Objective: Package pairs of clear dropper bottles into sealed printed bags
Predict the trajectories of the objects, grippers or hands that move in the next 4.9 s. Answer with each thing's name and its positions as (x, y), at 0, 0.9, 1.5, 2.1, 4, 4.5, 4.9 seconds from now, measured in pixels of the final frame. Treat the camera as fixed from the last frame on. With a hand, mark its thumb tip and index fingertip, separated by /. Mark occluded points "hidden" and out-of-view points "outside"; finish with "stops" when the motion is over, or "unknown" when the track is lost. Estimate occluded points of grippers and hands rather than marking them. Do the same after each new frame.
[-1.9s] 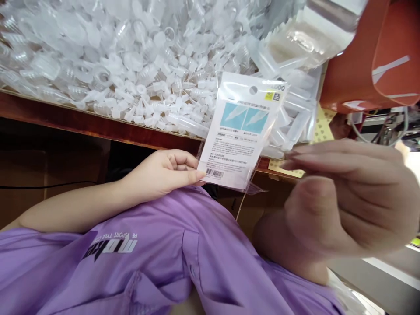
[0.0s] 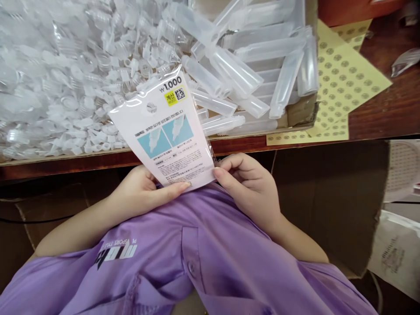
printed clear bag: (168, 136) (173, 139) (171, 145) (174, 140) hidden hidden hidden
left hand: (192, 189)/(193, 171) (178, 188)/(189, 172) (164, 200)/(177, 192) (183, 192)/(194, 180) unknown
right hand: (212, 170)/(218, 174) (206, 175)/(211, 175) (202, 175)/(207, 176) (186, 194)/(205, 151) unknown

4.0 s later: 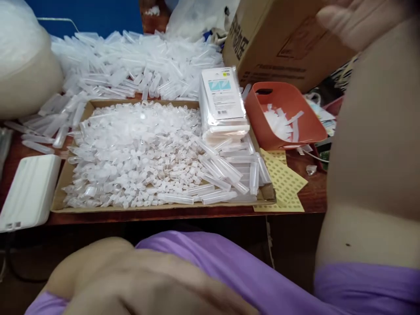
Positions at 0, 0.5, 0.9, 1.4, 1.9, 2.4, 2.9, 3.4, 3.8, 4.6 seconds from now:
clear dropper bottle: hidden hidden hidden (199, 189) (177, 216) (169, 261) (157, 225) (161, 220) (174, 213) (177, 227)
clear dropper bottle: hidden hidden hidden hidden (143, 221) (163, 245) (144, 218) (151, 218) (165, 212) hidden
white dropper nozzle: hidden hidden hidden hidden hidden hidden hidden (173, 178) (173, 195) (185, 216)

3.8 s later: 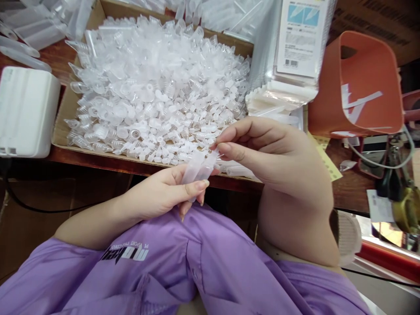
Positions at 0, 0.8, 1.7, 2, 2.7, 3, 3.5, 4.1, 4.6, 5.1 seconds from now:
clear dropper bottle: (203, 173) (202, 188) (211, 194) (210, 192) (212, 197) (211, 196) (208, 195) (204, 194) (209, 195) (215, 196)
clear dropper bottle: (192, 171) hidden (200, 187) (200, 185) (205, 191) (208, 202) (207, 196) (192, 186) (198, 186) (200, 190)
white dropper nozzle: (214, 151) (220, 179) (226, 178) (225, 176) hidden hidden hidden (219, 179) (224, 179) (231, 186)
white dropper nozzle: hidden hidden hidden hidden (223, 178) (224, 194) (226, 185) (201, 168) (207, 168) (211, 178)
clear pointed cap: hidden hidden hidden hidden hidden hidden hidden (200, 137) (233, 124) (238, 183)
left hand: (213, 180)/(211, 190) (215, 201)/(209, 206) (220, 201)/(226, 200) (219, 197)/(225, 197) (222, 206)/(203, 215) (222, 213)/(207, 219) (222, 209)/(204, 216) (210, 198)/(202, 216) (215, 199)/(224, 206) (223, 207)/(218, 213)
right hand: (217, 145)/(220, 143) (222, 176)/(239, 185) (218, 142)/(214, 142) (213, 145)/(213, 142) (222, 183)/(219, 182) (223, 196)/(228, 203) (222, 187)/(216, 191) (201, 139)/(201, 141) (228, 126)/(223, 124) (239, 191)/(231, 180)

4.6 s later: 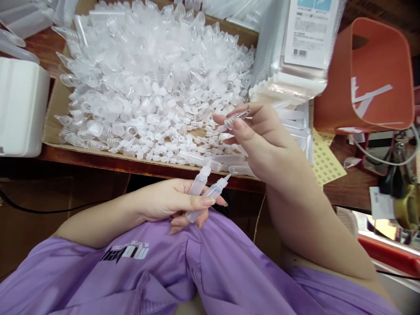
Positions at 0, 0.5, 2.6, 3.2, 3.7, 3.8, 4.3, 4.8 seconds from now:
clear dropper bottle: (210, 195) (215, 196) (195, 191) (202, 192) (215, 209) (218, 211) (231, 223) (250, 228)
clear dropper bottle: (198, 186) (200, 190) (179, 187) (186, 186) (199, 197) (202, 198) (216, 210) (232, 216)
white dropper nozzle: (226, 179) (233, 185) hidden hidden hidden hidden hidden hidden
white dropper nozzle: (207, 167) (212, 177) (192, 173) (198, 172) (215, 182) (219, 183) hidden hidden
clear pointed cap: (235, 120) (241, 183) (209, 182) (217, 182) (232, 201) (235, 204) (248, 218) (264, 204)
clear pointed cap: hidden hidden hidden hidden (217, 181) (222, 183) (238, 196) (252, 207)
left hand: (216, 200)/(225, 207) (224, 208)/(219, 213) (199, 202)/(203, 206) (206, 202)/(211, 206) (221, 216)/(216, 224) (224, 221)/(216, 229) (237, 232)/(215, 239) (258, 242)/(221, 248)
right hand: (230, 122)/(225, 120) (242, 191)/(233, 180) (190, 134)/(179, 139) (189, 124)/(183, 123) (222, 183)/(213, 180) (219, 186)/(216, 186) (232, 201)/(229, 197) (255, 220)/(238, 207)

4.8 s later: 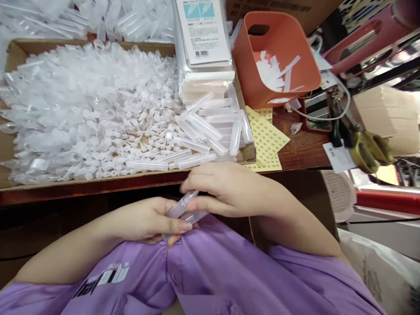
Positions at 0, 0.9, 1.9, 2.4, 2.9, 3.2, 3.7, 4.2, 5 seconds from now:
printed clear bag: (203, 26) (203, 26) (201, 22) (187, 3) (202, 45) (149, 93) (140, 111) (148, 116) (149, 130)
clear dropper bottle: (194, 216) (191, 182) (259, 140) (233, 156) (287, 128) (238, 141) (210, 167) (180, 195) (170, 196)
clear dropper bottle: (178, 209) (173, 166) (238, 146) (219, 159) (262, 131) (219, 147) (192, 168) (170, 204) (157, 198)
clear pointed cap: (192, 191) (201, 155) (278, 115) (243, 132) (319, 101) (251, 119) (220, 144) (177, 179) hidden
clear pointed cap: (191, 196) (172, 143) (253, 112) (224, 132) (289, 92) (227, 119) (196, 139) (161, 184) hidden
white adhesive liner strip: hidden hidden hidden hidden hidden (165, 179) (165, 185) (153, 198) (165, 200)
left hand: (195, 226)/(172, 243) (198, 175)/(211, 185) (214, 39)/(202, 38) (193, 25)/(173, 10) (183, 88)/(195, 77) (140, 132)/(146, 116) (136, 146)/(146, 134) (122, 147)/(152, 141) (140, 163)/(153, 153)
right hand: (187, 207)/(185, 200) (267, 128)/(236, 128) (234, 169)/(211, 177) (220, 176)/(203, 183) (254, 152)/(224, 159) (218, 159)/(198, 169) (186, 192)/(174, 196) (176, 217)/(176, 225) (195, 222)/(199, 169)

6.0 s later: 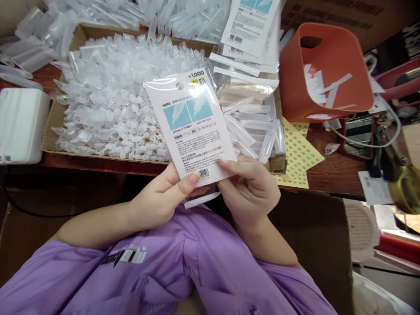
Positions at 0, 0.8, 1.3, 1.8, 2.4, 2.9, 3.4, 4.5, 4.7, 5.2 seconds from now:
printed clear bag: (194, 129) (186, 131) (188, 151) (197, 151) (200, 149) (205, 149) (202, 149) (210, 154) stops
white adhesive liner strip: (201, 199) (201, 204) (200, 207) (188, 207) (192, 210) (195, 212) (324, 185) hidden hidden hidden
left hand: (198, 173)/(210, 152) (190, 168)/(195, 149) (192, 193)/(192, 163) (193, 190)/(201, 176) (201, 185)/(216, 172) (207, 186)/(216, 182) (193, 187)/(200, 181) (201, 191)/(210, 178) (197, 194)/(210, 180) (200, 194)/(205, 180)
right hand: (216, 170)/(220, 161) (210, 180)/(212, 157) (216, 193)/(220, 181) (204, 216)/(194, 208) (196, 211)/(185, 205) (206, 209)/(197, 210) (354, 178)/(338, 180) unknown

